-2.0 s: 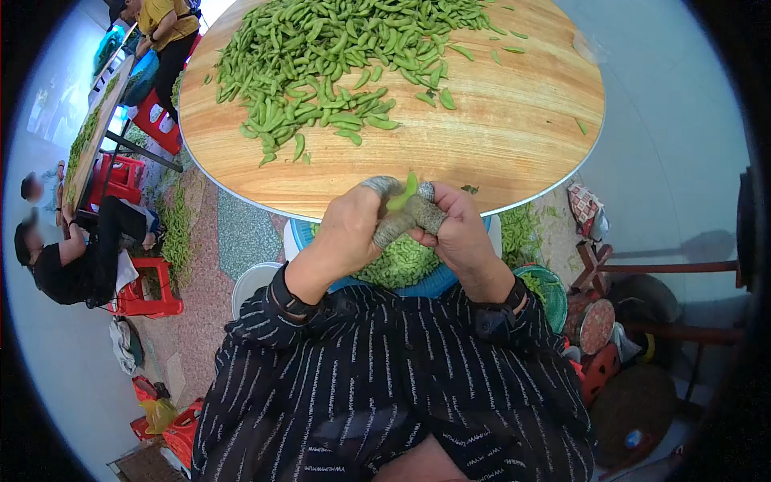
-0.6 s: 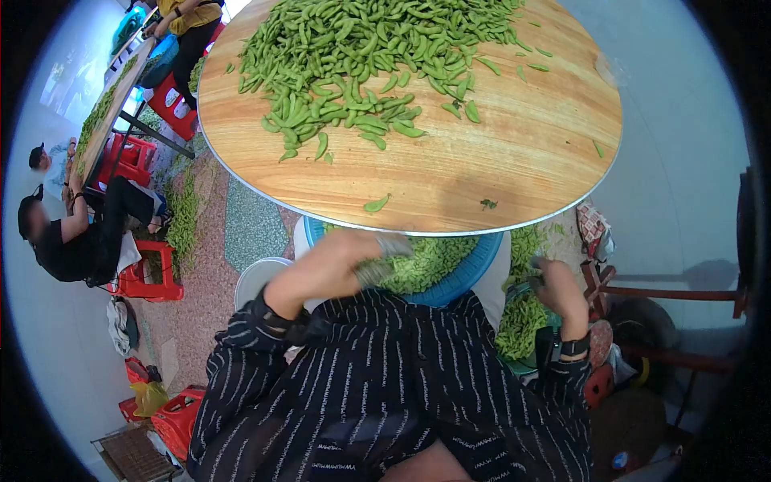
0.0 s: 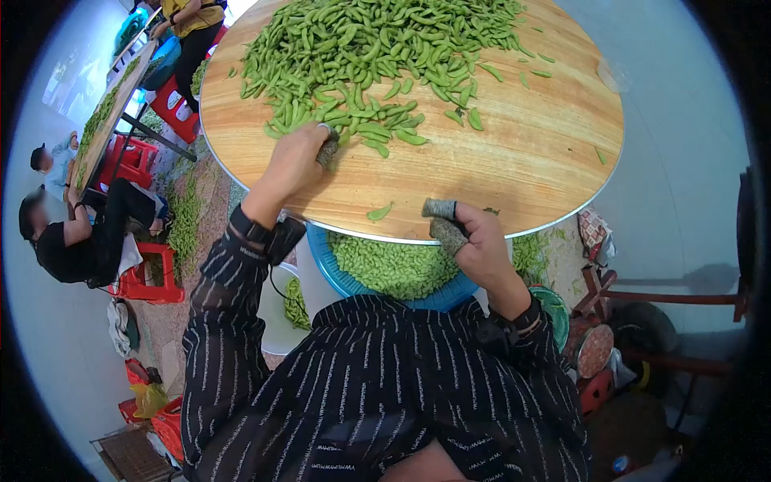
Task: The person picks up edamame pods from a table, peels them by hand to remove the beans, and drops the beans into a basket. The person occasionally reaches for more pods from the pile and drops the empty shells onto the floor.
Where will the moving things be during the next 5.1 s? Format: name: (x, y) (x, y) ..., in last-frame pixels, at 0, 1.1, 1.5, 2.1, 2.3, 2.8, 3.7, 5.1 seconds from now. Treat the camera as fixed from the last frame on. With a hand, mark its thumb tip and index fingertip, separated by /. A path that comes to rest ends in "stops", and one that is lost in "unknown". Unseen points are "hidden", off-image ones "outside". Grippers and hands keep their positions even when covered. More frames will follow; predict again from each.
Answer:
green edamame pod: hidden (443, 215) (439, 229) (441, 233) (439, 231) (430, 241) (429, 243) hidden
left hand: (323, 150)/(323, 142) (437, 229)/(438, 223) (428, 240)/(434, 234) (431, 249)/(429, 240) (418, 247)/(415, 232) (419, 259)/(417, 243) (417, 260)/(421, 253) (396, 267)/(411, 249)
right hand: (434, 229)/(430, 210) (461, 227)/(452, 225) (451, 235)/(443, 238) (447, 238)/(443, 235) (448, 237)/(445, 234) (443, 240)/(433, 231) (442, 252)/(431, 255) (426, 276)/(421, 258)

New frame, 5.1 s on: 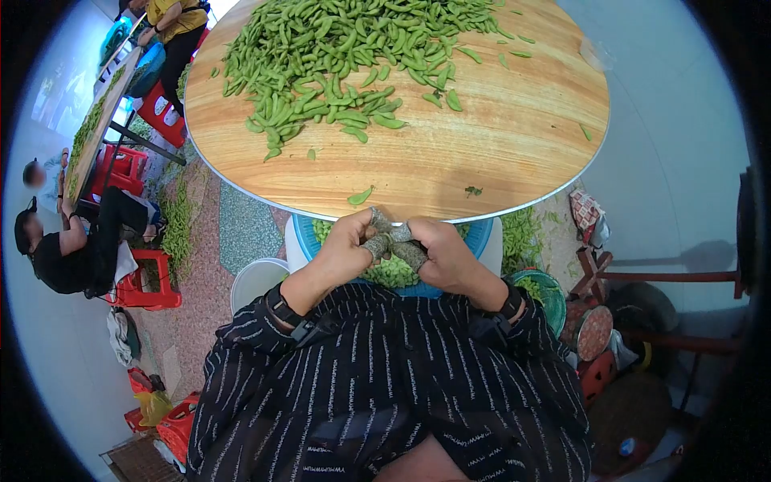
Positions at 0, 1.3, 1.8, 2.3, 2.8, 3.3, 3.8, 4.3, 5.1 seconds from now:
left hand: (379, 250)/(392, 231) (442, 226)/(453, 156) (394, 218)/(384, 190) (395, 235)/(395, 211) (422, 210)/(420, 155) (348, 125)/(347, 113) (333, 123)/(332, 112) (320, 122)/(322, 111) (386, 214)/(394, 204)
right hand: (409, 257)/(403, 239) (440, 306)/(435, 322) (403, 274)/(391, 198) (411, 256)/(405, 226) (418, 282)/(412, 306) (443, 266)/(417, 239) (443, 231)/(434, 219) (436, 218)/(426, 201) (409, 212)/(403, 206)

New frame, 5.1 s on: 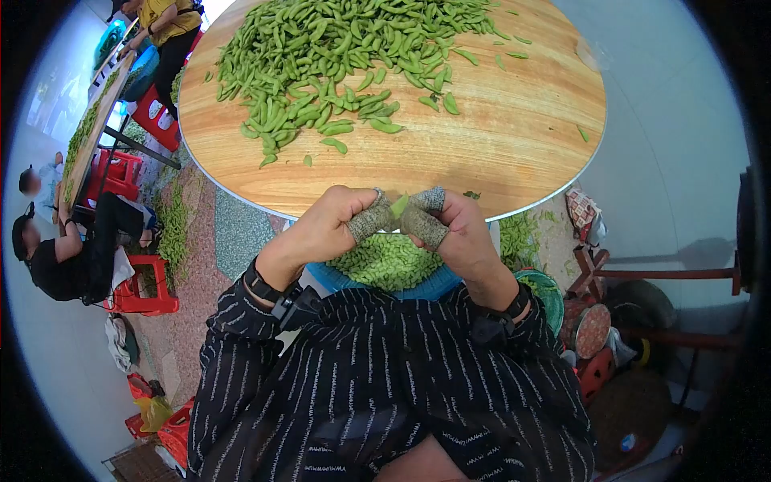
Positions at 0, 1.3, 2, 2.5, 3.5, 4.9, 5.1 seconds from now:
green edamame pod: (399, 206) (407, 217) (410, 220) (401, 227) (392, 245) stops
left hand: (385, 222)/(394, 212) (395, 227)/(394, 216) (396, 239)/(393, 221) (397, 250)/(398, 232) (389, 242)/(402, 236) (382, 265)/(384, 263) (378, 266)/(382, 263)
right hand: (408, 221)/(402, 215) (415, 225)/(407, 223) (416, 236)/(412, 232) (408, 241)/(398, 230) (405, 259)/(399, 249) stops

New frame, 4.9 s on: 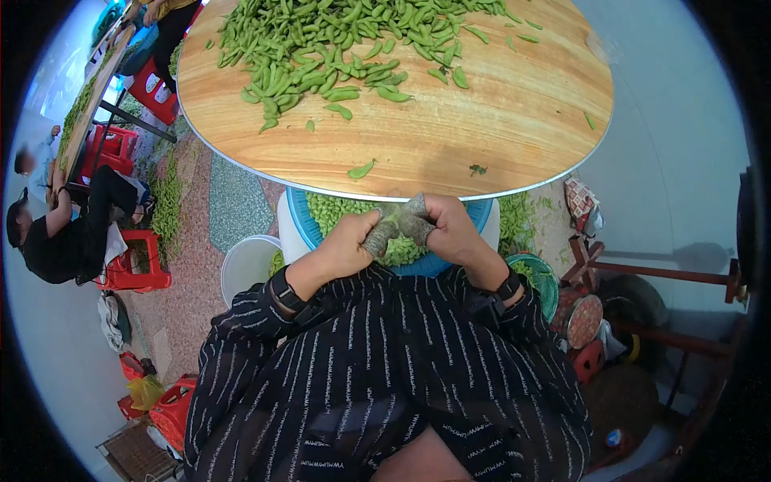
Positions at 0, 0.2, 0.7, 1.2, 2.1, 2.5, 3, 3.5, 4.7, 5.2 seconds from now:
green edamame pod: hidden hidden hidden hidden (387, 136) (407, 164) (407, 183) (406, 174) (403, 184) (391, 197)
left hand: (383, 236)/(386, 234) (379, 236)/(384, 234) (380, 245)/(369, 235) (351, 180)/(361, 163) (382, 140)/(376, 118) (397, 184)/(399, 168) (399, 200)/(402, 184) (393, 194)/(387, 184) (404, 188)/(404, 184) (388, 199)/(395, 190)
right hand: (409, 227)/(405, 225) (408, 225)/(405, 223) (412, 223)/(407, 218) (538, 258)/(546, 256) (428, 156)/(409, 132) (415, 178)/(409, 155) (419, 186)/(410, 169) (423, 185)/(414, 176) (411, 197)/(404, 189) (403, 211)/(398, 200)

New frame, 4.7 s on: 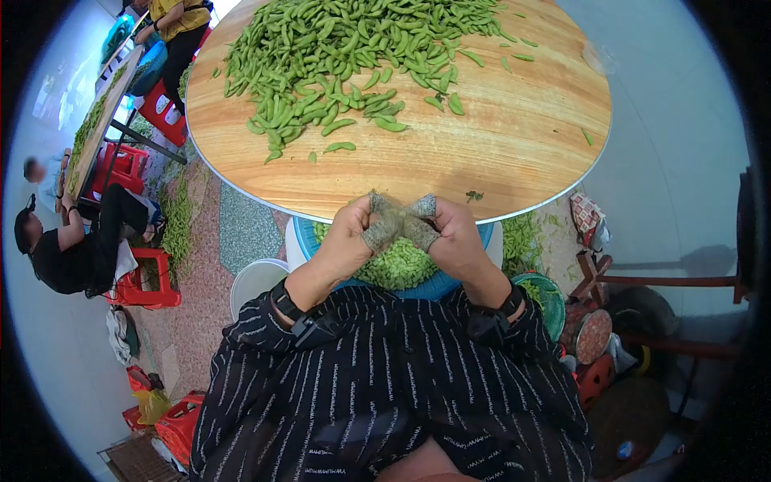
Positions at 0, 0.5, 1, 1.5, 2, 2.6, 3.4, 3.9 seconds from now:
green edamame pod: (399, 214) (388, 226) hidden hidden hidden hidden hidden hidden
left hand: (399, 219)/(400, 214) (385, 228)/(392, 220) (358, 201)/(363, 183) (316, 129)/(313, 125) (371, 206)/(373, 203) (375, 212)/(379, 205) (374, 214)/(374, 210) (382, 230)/(379, 209)
right hand: (407, 227)/(400, 219) (399, 240)/(394, 229) (546, 273)/(550, 264) (458, 224)/(451, 208) (411, 201)/(402, 204) (416, 214)/(407, 219) stops

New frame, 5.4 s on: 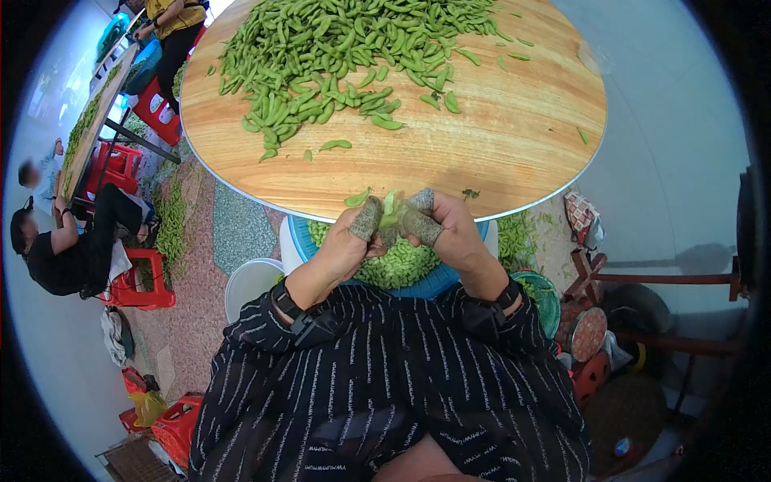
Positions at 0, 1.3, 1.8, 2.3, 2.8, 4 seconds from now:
green edamame pod: (390, 210) (407, 211) (392, 224) (393, 226) hidden hidden
left hand: (373, 202)/(385, 229) (369, 239)/(380, 222) (387, 219)/(389, 230) (387, 243)/(391, 240) (336, 186)/(345, 174) (317, 121)/(318, 114)
right hand: (406, 220)/(398, 215) (409, 227)/(404, 226) (405, 238)/(404, 225) (404, 239)/(399, 235) (541, 281)/(548, 276) (474, 245)/(471, 232)

